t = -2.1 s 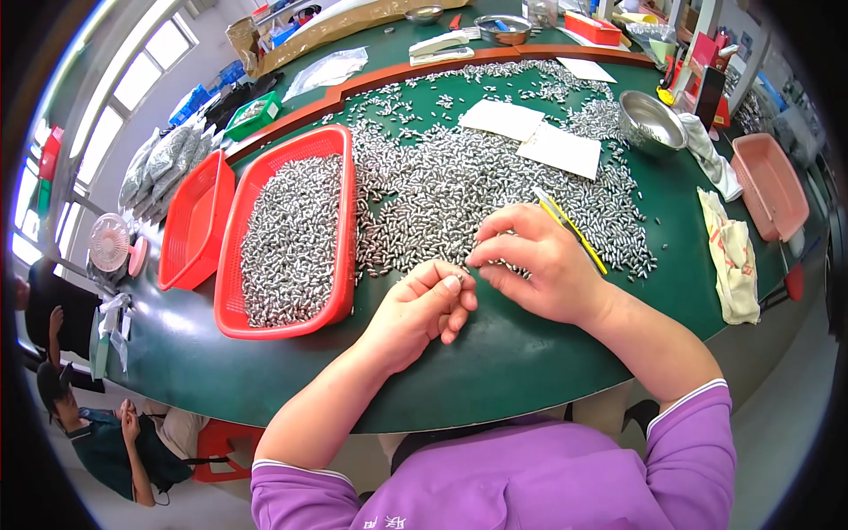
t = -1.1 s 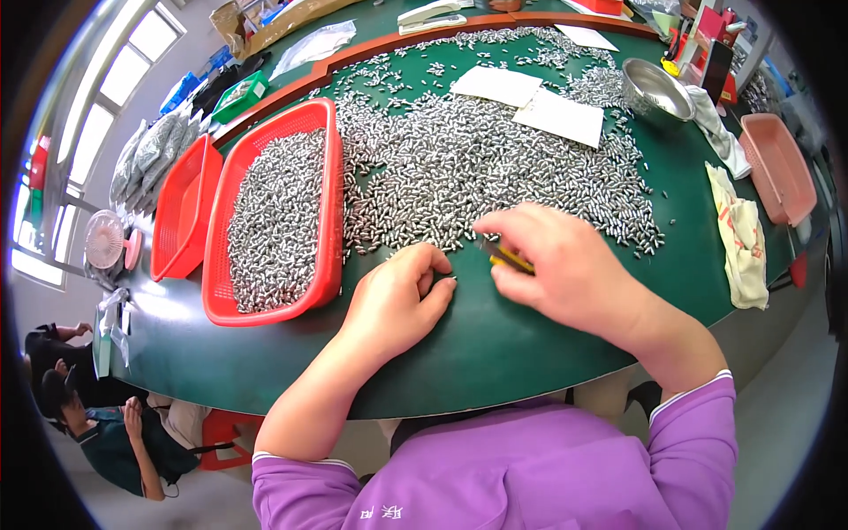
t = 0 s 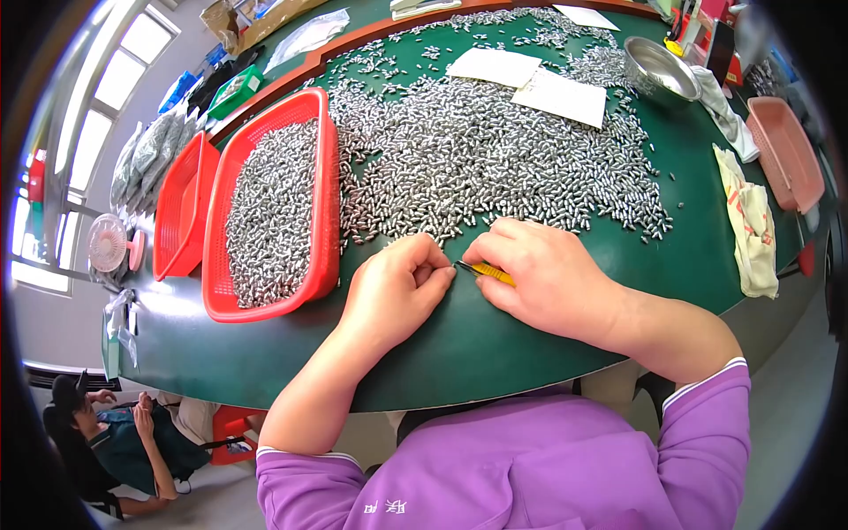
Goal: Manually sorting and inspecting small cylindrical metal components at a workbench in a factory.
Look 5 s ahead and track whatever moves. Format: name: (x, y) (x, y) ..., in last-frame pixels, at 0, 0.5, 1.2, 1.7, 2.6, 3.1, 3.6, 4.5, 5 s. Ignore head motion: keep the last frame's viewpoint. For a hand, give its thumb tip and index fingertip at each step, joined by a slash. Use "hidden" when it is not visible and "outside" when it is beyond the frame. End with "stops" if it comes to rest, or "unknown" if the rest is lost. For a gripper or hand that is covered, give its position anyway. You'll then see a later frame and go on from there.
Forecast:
yellow utility knife: (507, 280) (508, 279) (505, 271) (511, 240) (575, 169) stops
small silver metal cylinder: (453, 265) (454, 266) (455, 264) (450, 263) (448, 249) (455, 255) (457, 258) hidden hidden
left hand: (445, 274)/(433, 270) (445, 273)/(430, 273) (445, 273)/(433, 272) (443, 270)/(435, 267) (439, 247)/(447, 243) (450, 255)/(450, 250) (461, 263)/(458, 253) (417, 230)/(435, 223) (443, 244)/(451, 237)
right hand: (485, 276)/(479, 261) (488, 277)/(481, 263) (486, 274)/(477, 261) (490, 233)/(484, 217) (463, 252)/(461, 238) (468, 256)/(473, 245) (471, 258)/(470, 246) (487, 240)/(482, 229) (472, 246)/(470, 232)

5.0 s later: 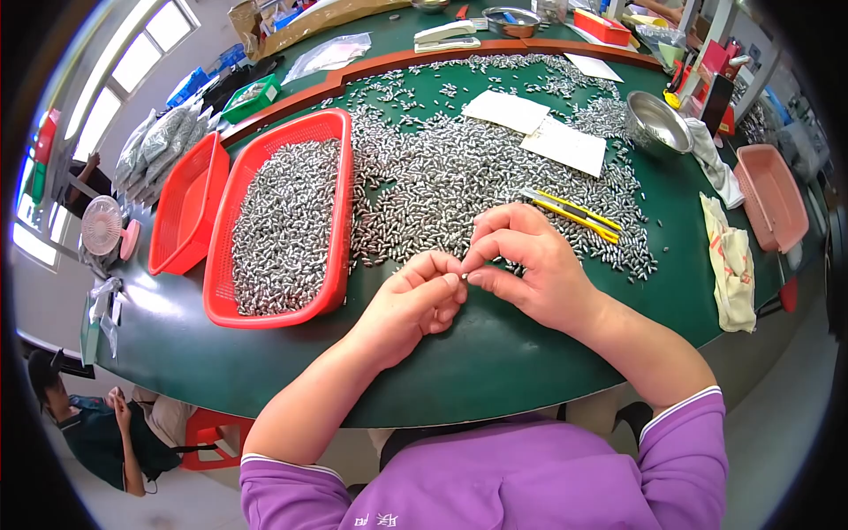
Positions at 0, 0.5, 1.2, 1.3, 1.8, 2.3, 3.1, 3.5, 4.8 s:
left hand: (450, 274)/(457, 268) (455, 276)/(459, 278) (446, 270)/(458, 273) (445, 268)/(458, 275) (444, 267)/(458, 275) (434, 264)/(443, 251) (455, 278)/(464, 278) (453, 272)/(461, 276) (436, 268)/(445, 260)
right hand: (476, 277)/(476, 264) (473, 283)/(470, 269) (476, 279)/(469, 265) (480, 273)/(473, 261) (488, 266)/(475, 260) (484, 275)/(481, 263) (473, 287)/(473, 270) (479, 271)/(472, 256) (493, 262)/(494, 254)

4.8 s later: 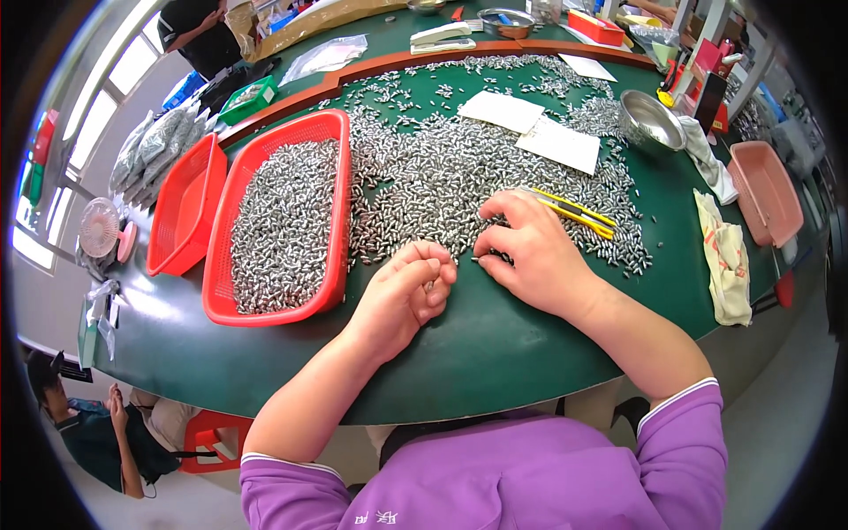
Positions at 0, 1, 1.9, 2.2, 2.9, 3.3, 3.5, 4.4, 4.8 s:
left hand: (435, 264)/(444, 257) (454, 270)/(463, 270) (451, 271)/(462, 274) (453, 269)/(460, 272) (449, 266)/(458, 272) (446, 263)/(454, 268) (445, 264)/(450, 269) (428, 251)/(432, 258) (429, 252)/(439, 260)
right hand: (490, 259)/(491, 251) (479, 269)/(483, 256) (478, 281)/(470, 266) (481, 270)/(471, 251) (481, 274)/(472, 261) (495, 242)/(487, 222) (495, 243)/(486, 219) (502, 241)/(500, 229) (493, 261)/(494, 253)

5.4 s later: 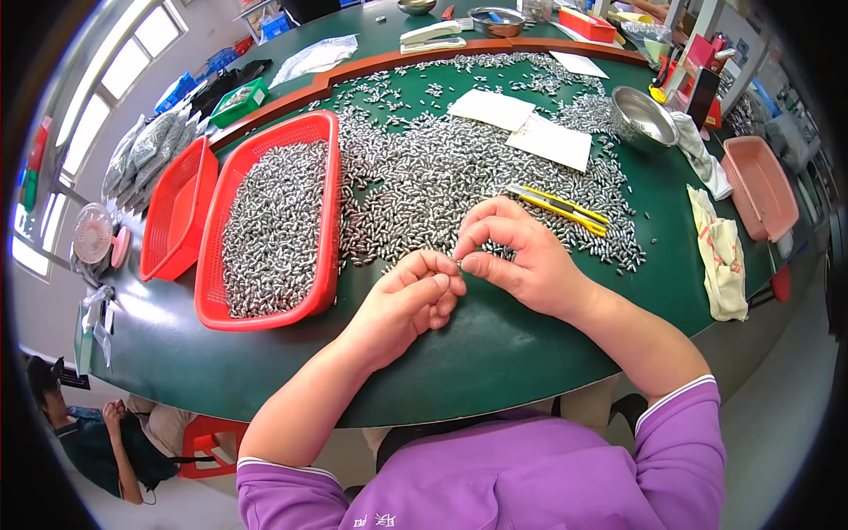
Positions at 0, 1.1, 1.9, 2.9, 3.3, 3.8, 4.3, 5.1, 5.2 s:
yellow utility knife: (562, 208) (562, 208) (545, 193) (506, 317) (508, 318) (505, 321) (508, 319) (569, 188) (586, 195)
small silver metal cylinder: (458, 264) (443, 269) (449, 298) (449, 306) (449, 306) (448, 308) (450, 304) (466, 288) (457, 277)
left hand: (443, 271)/(452, 267) (438, 266)/(445, 270) (444, 308)/(435, 298) (441, 315)/(429, 311) (439, 314)/(427, 312) (442, 311)/(426, 314) (444, 309)/(428, 310) (461, 293)/(459, 287) (450, 282)/(454, 276)
right hand: (464, 268)/(466, 257) (463, 276)/(457, 263) (541, 196)/(541, 182) (484, 321)/(478, 304) (483, 317)/(473, 303) (481, 320)/(471, 302) (482, 314)/(467, 301) (542, 181)/(538, 158) (491, 235)/(486, 215)

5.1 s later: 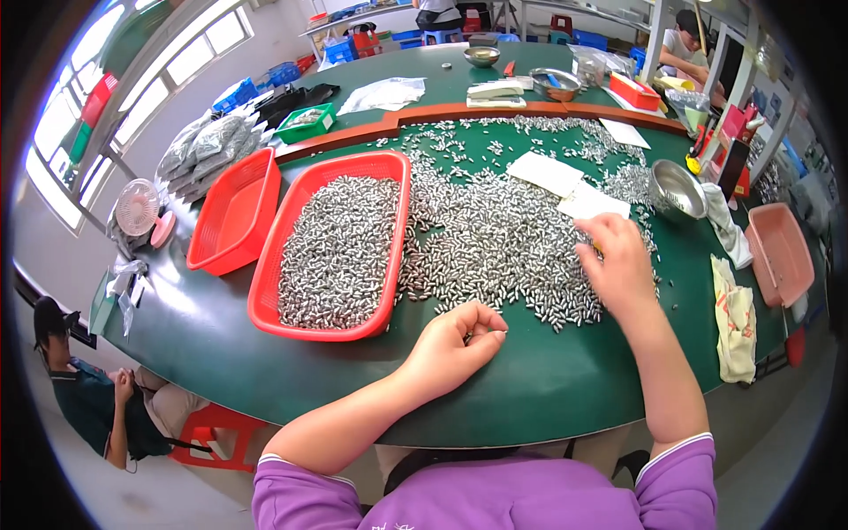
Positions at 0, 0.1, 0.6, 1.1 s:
left hand: (500, 337)/(498, 331) (493, 326)/(496, 321) (499, 334)/(502, 328) (482, 312)/(487, 310)
right hand: (581, 245)/(580, 225) (534, 288)/(532, 271) (509, 332)/(513, 319) (522, 305)/(517, 281)

